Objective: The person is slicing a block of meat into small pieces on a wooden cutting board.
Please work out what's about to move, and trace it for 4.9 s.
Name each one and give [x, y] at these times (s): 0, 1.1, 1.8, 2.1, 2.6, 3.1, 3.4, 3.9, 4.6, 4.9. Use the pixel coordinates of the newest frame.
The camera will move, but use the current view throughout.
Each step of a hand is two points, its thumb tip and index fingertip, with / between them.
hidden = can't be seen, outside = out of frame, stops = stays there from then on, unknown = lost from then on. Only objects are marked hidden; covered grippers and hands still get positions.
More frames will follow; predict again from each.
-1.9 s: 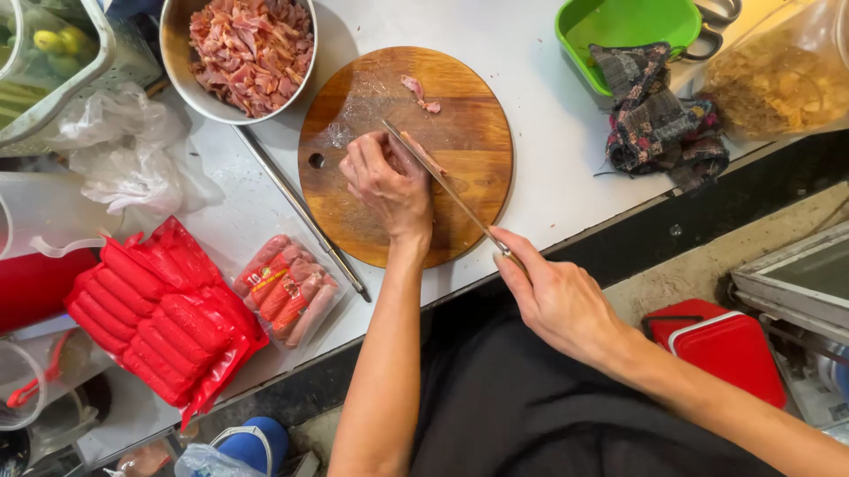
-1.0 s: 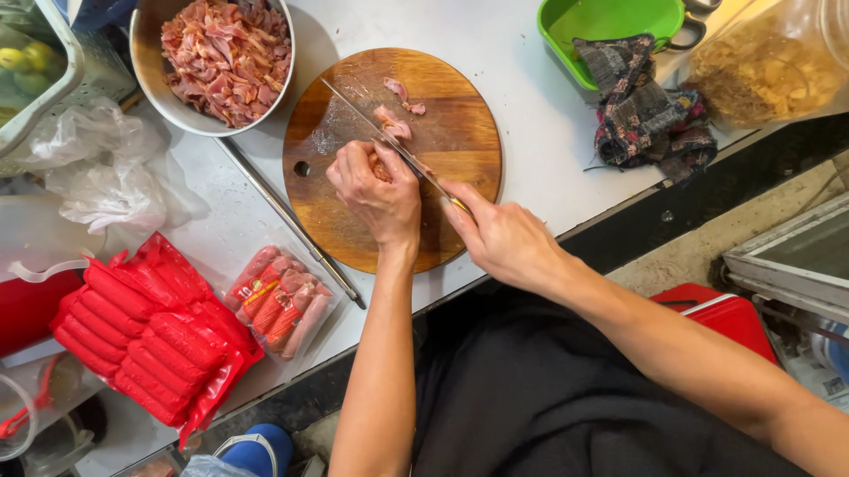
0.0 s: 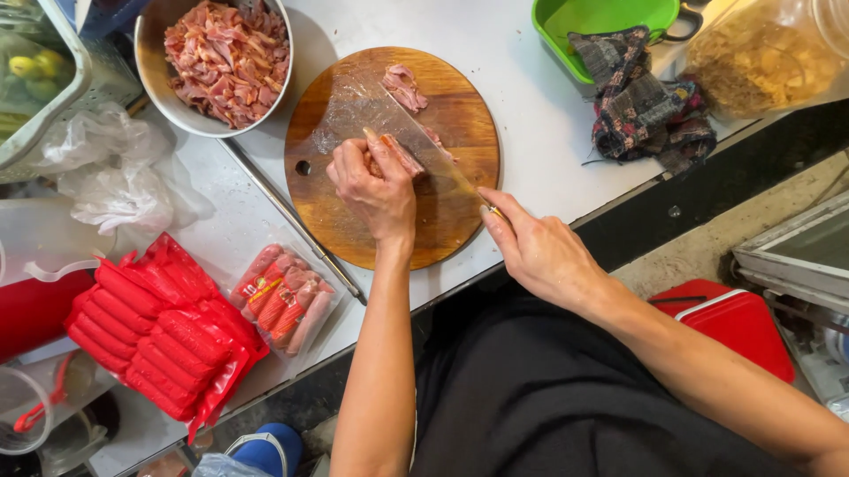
kitchen knife: [435, 148] [417, 169] [407, 155] [403, 146] [438, 181] [403, 160] [403, 165] [426, 184] [420, 175] [388, 139]
block of pink meat: [394, 158] [381, 159] stops
right hand: [486, 219]/[482, 191] [472, 243]/[467, 207] [465, 225]/[460, 193] [465, 220]/[460, 195] [495, 244]/[487, 218] [469, 246]/[464, 204] [470, 249]/[465, 209] [484, 257]/[479, 218] [474, 240]/[468, 207] [455, 219]/[450, 187]

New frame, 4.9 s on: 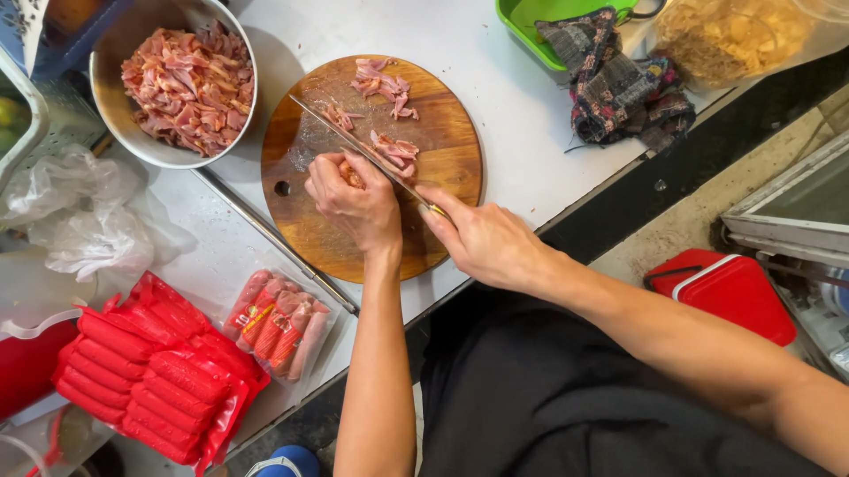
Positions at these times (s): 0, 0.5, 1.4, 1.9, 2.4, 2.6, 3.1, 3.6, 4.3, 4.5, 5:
kitchen knife: [362, 151] [413, 198] [415, 179] [416, 183] [414, 202] [409, 174] [413, 145] [378, 181] [350, 151] [398, 189] [358, 154]
right hand: [439, 224]/[431, 192] [470, 254]/[462, 224] [476, 237]/[468, 203] [478, 244]/[471, 210] [479, 268]/[469, 227] [472, 238]/[464, 215] [474, 221]/[469, 197] [453, 257]/[447, 216] [432, 228]/[424, 195] [467, 260]/[458, 221] [435, 228]/[430, 196]

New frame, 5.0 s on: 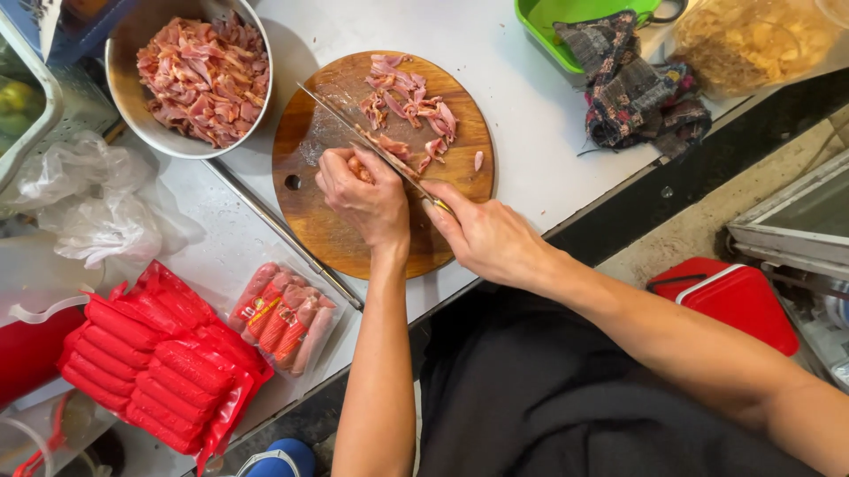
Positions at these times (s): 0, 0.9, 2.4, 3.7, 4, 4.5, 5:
kitchen knife: [369, 143] [415, 183] [365, 146] [410, 187] [383, 158] [409, 165] [373, 159]
right hand: [444, 221]/[439, 188] [472, 243]/[465, 212] [448, 227]/[440, 194] [469, 249]/[462, 215] [447, 225]/[441, 196] [472, 233]/[465, 201] [452, 237]/[446, 202]

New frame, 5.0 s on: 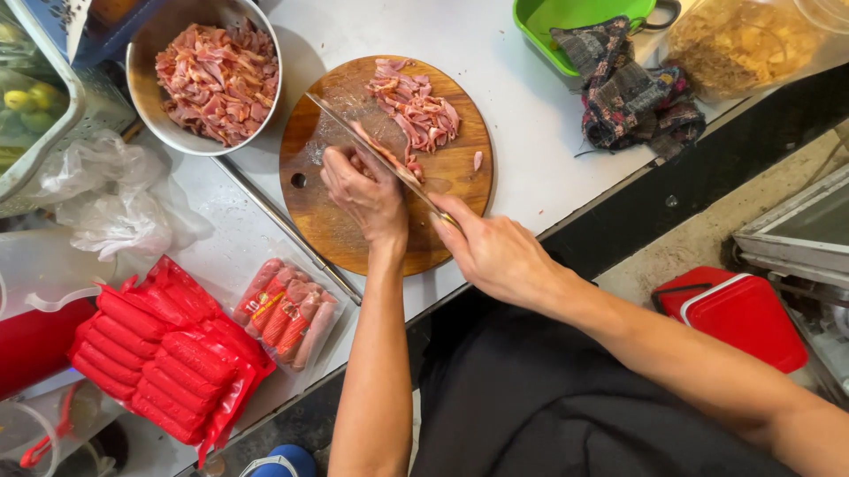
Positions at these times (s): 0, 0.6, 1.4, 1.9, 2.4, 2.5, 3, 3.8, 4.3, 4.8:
kitchen knife: [377, 156] [417, 190] [420, 190] [396, 169] [407, 154] [390, 157] [366, 145] [365, 142] [413, 188] [407, 184]
left hand: [369, 138]/[361, 160] [376, 141]/[359, 160] [361, 147]/[358, 160] [360, 146]/[358, 159] [351, 143]/[352, 158] [350, 141]/[353, 159] [362, 138]/[357, 156] [359, 146]/[353, 157] stops
right hand: [450, 232]/[445, 200] [470, 250]/[465, 216] [475, 248]/[469, 220] [457, 233]/[454, 209] [472, 227]/[466, 199] [462, 235]/[456, 200] [439, 222]/[433, 190] [433, 214]/[427, 185] [466, 247]/[459, 220] [466, 246]/[462, 221]

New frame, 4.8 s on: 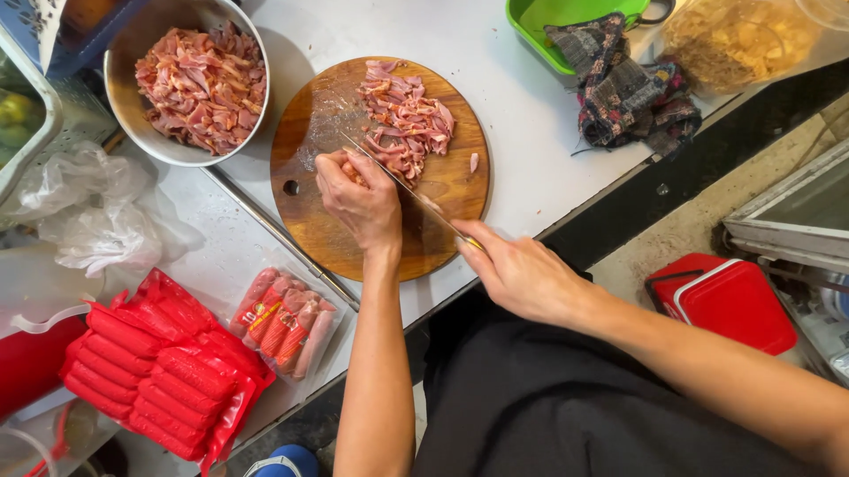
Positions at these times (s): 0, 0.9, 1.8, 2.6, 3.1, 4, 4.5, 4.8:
kitchen knife: [403, 187] [402, 167] [386, 177] [377, 167] [374, 164] [420, 199] [376, 178] [372, 170]
right hand: [466, 249]/[461, 223] [467, 237]/[462, 206] [457, 247]/[449, 211] [449, 237]/[443, 207] [441, 230]/[436, 205] [470, 250]/[461, 226] [449, 256]/[444, 218] [447, 248]/[444, 214]

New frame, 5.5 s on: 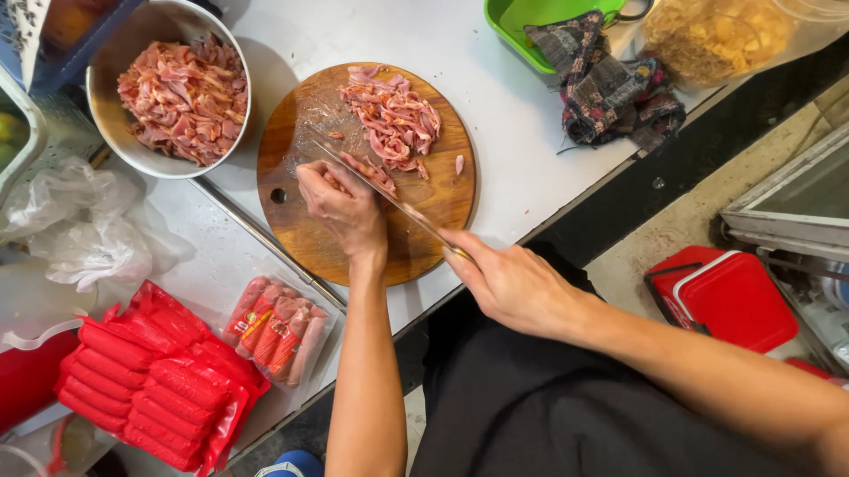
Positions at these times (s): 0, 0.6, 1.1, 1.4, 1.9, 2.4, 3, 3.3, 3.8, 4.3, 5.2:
kitchen knife: [383, 196] [355, 170] [390, 200] [375, 189] [387, 169] [364, 189] [358, 178] [386, 197] [353, 173] [347, 167] [379, 165]
block of pink meat: [337, 182] [336, 179] [334, 180] [331, 181] [357, 181] [336, 178] [337, 181] [338, 181] [336, 182] [334, 181] [355, 188]
right hand: [455, 260]/[445, 227] [425, 235]/[421, 210] [450, 255]/[443, 231] [435, 243]/[431, 221] [451, 234]/[444, 213] [441, 259]/[434, 223] [435, 247]/[427, 213] [453, 259]/[440, 224] [431, 235]/[425, 208] [416, 231]/[413, 206] [448, 226]/[440, 203]

